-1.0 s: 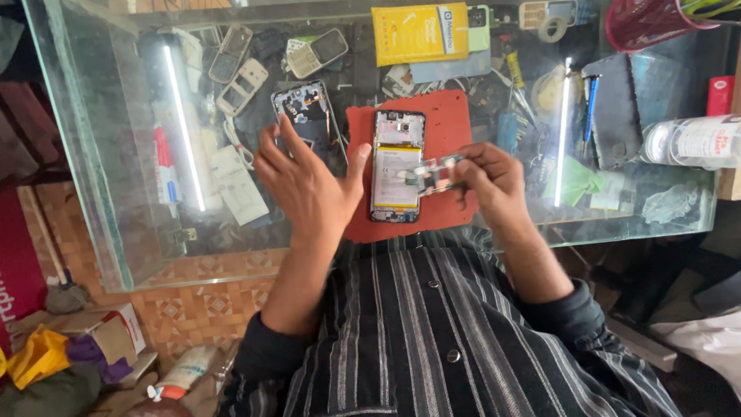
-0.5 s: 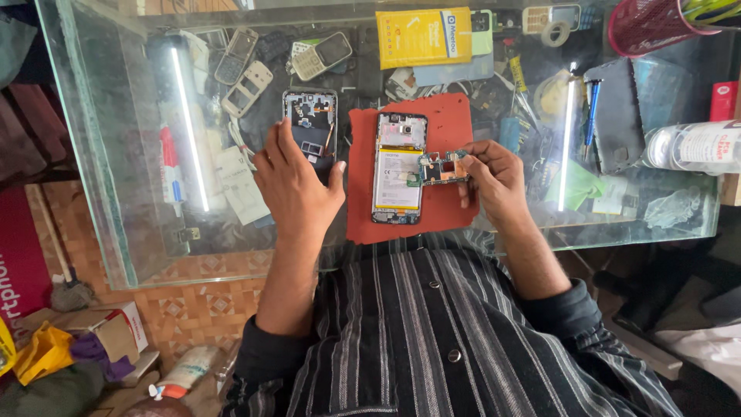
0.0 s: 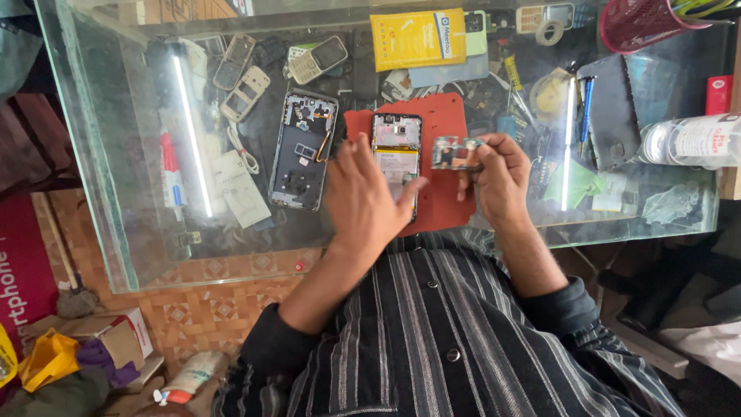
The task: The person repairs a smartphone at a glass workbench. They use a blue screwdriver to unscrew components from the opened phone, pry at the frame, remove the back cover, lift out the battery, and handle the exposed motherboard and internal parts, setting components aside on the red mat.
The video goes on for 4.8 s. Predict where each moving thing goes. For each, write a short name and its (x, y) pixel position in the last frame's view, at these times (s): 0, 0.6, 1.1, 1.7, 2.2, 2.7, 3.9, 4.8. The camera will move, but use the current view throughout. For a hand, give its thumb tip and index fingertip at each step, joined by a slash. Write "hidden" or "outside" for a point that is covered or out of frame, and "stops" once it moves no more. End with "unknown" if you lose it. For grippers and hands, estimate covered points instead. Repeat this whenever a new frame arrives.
green phone motherboard: (456, 153) (462, 153) (459, 153) (449, 152) (440, 187) (452, 206) (464, 200) (511, 145)
opened smartphone with yellow-edged battery: (396, 167) (378, 163) (300, 148) (289, 142) (272, 154) stops
left hand: (416, 178)/(356, 133) (399, 176)/(353, 134) (324, 166)/(271, 124) (315, 162)/(256, 126) (395, 209)/(378, 161) (435, 217)/(437, 194) (423, 211)/(436, 173) (398, 170)/(410, 169)
right hand: (484, 148)/(478, 145) (491, 145)/(486, 142) (487, 144)/(484, 140) (478, 147)/(470, 144) (478, 177)/(470, 164) (497, 210)/(496, 194) (506, 214)/(511, 168) (545, 145)/(549, 132)

